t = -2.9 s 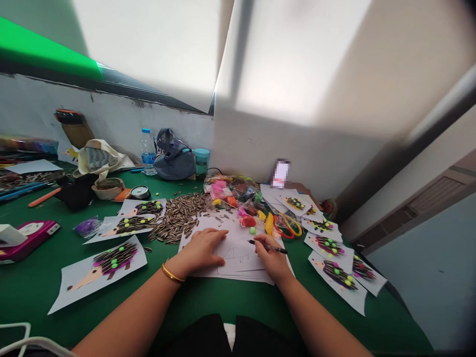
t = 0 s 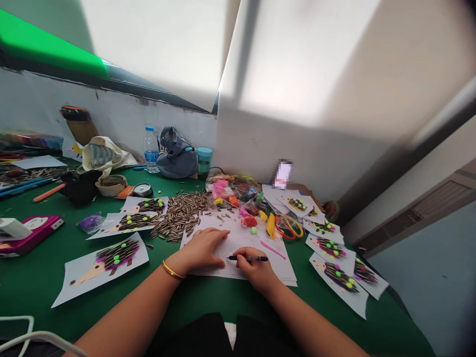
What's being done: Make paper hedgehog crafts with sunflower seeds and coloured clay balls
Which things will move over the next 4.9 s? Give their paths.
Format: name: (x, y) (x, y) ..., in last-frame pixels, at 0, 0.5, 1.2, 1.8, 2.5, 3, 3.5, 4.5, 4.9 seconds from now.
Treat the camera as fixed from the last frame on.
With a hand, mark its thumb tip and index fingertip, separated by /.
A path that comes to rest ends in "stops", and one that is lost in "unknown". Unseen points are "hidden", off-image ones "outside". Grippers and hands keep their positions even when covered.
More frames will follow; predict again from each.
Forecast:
black pen: (248, 258) (248, 258) (255, 248) (252, 249) (263, 244) (253, 250) (251, 251) (252, 253) (252, 255)
left hand: (223, 266)/(231, 234) (223, 266)/(231, 234) (223, 266)/(230, 234) (222, 266)/(230, 234) (219, 255)/(229, 232) (216, 245)/(227, 233) (217, 245)/(226, 235) (219, 245)/(220, 234) (219, 244)/(220, 234)
right hand: (239, 256)/(232, 257) (239, 256)/(233, 257) (247, 245)/(242, 244) (245, 246)/(240, 245) (255, 239)/(249, 239) (245, 247)/(240, 240) (242, 247)/(235, 247) (244, 250)/(236, 251) (245, 252)/(238, 254)

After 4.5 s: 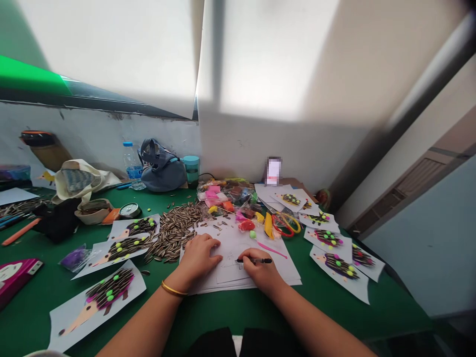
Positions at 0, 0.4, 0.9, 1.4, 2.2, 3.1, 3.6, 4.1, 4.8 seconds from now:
black pen: (254, 261) (255, 263) (252, 256) (255, 253) (254, 255) (257, 258) (254, 247) (256, 248) (257, 253)
right hand: (245, 259)/(238, 261) (247, 261)/(240, 264) (243, 253)/(238, 251) (244, 250)/(239, 250) (246, 253)/(240, 256) (249, 257)/(243, 262) (247, 244)/(242, 246) (248, 245)/(242, 248) (249, 250)/(243, 254)

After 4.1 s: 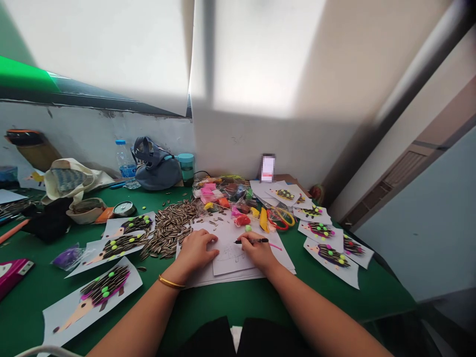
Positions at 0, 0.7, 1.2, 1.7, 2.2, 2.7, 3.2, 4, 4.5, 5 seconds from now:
black pen: (251, 241) (252, 246) (253, 247) (254, 249) (255, 246) (250, 246) (251, 246) (253, 249) (254, 251) (257, 250)
right hand: (243, 239)/(238, 242) (244, 244)/(238, 248) (245, 246)/(239, 250) (246, 248)/(240, 252) (247, 243)/(241, 247) (242, 244)/(236, 245) (244, 244)/(238, 246) (246, 246)/(239, 250) (247, 248)/(240, 252) (249, 248)/(243, 253)

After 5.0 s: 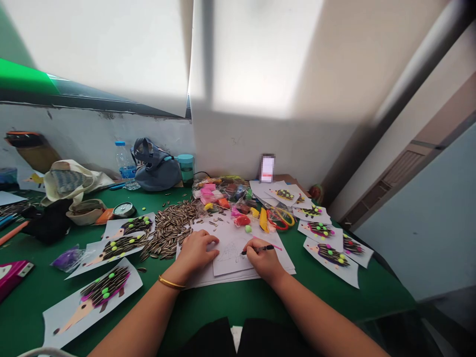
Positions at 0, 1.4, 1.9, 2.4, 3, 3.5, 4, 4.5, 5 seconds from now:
right hand: (249, 248)/(243, 253) (243, 243)/(239, 243) (244, 243)/(240, 245) (245, 243)/(241, 246) (246, 244)/(242, 248) (249, 245)/(245, 248) (251, 245)/(246, 249) (250, 248)/(246, 251) (246, 241)/(242, 243)

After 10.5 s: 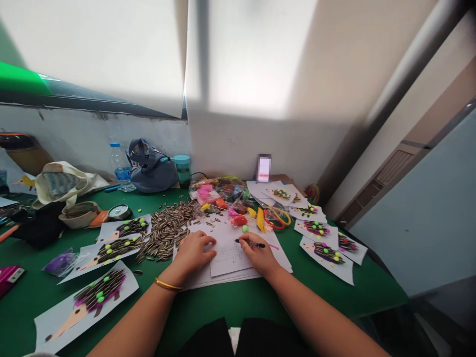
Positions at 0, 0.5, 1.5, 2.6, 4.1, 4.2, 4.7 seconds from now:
right hand: (242, 240)/(239, 242) (243, 240)/(240, 244) (245, 239)/(242, 243) (244, 240)/(242, 245) (249, 242)/(246, 247) stops

